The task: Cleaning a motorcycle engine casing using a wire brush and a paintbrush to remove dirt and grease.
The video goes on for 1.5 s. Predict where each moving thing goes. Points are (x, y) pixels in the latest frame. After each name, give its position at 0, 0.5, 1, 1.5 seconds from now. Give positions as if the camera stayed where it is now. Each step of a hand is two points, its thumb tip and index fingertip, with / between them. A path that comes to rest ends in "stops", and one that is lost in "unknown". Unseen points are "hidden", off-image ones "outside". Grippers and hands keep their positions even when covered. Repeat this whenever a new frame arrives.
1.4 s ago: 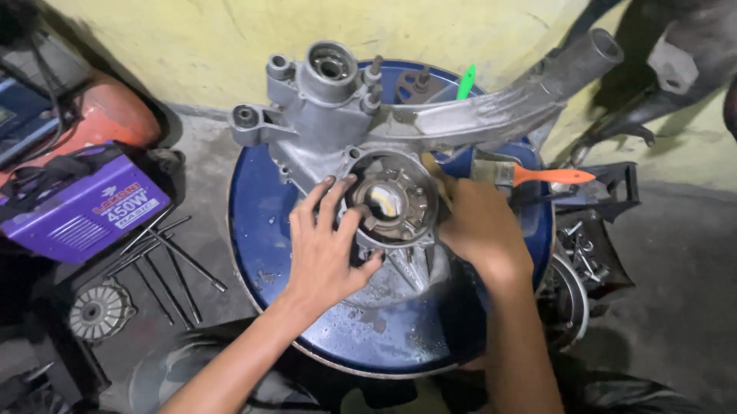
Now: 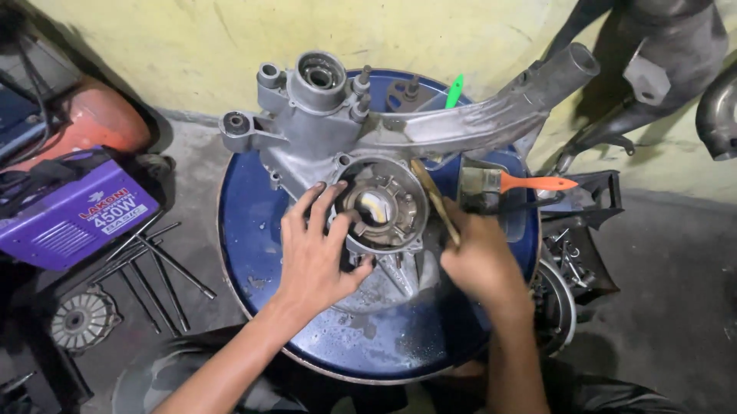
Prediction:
wooden-handled wire brush: (435, 200) (433, 214) (438, 252) (441, 252)
right hand: (447, 250)/(433, 215) (433, 270)/(445, 219) (432, 317)/(450, 262) (438, 321)/(450, 269)

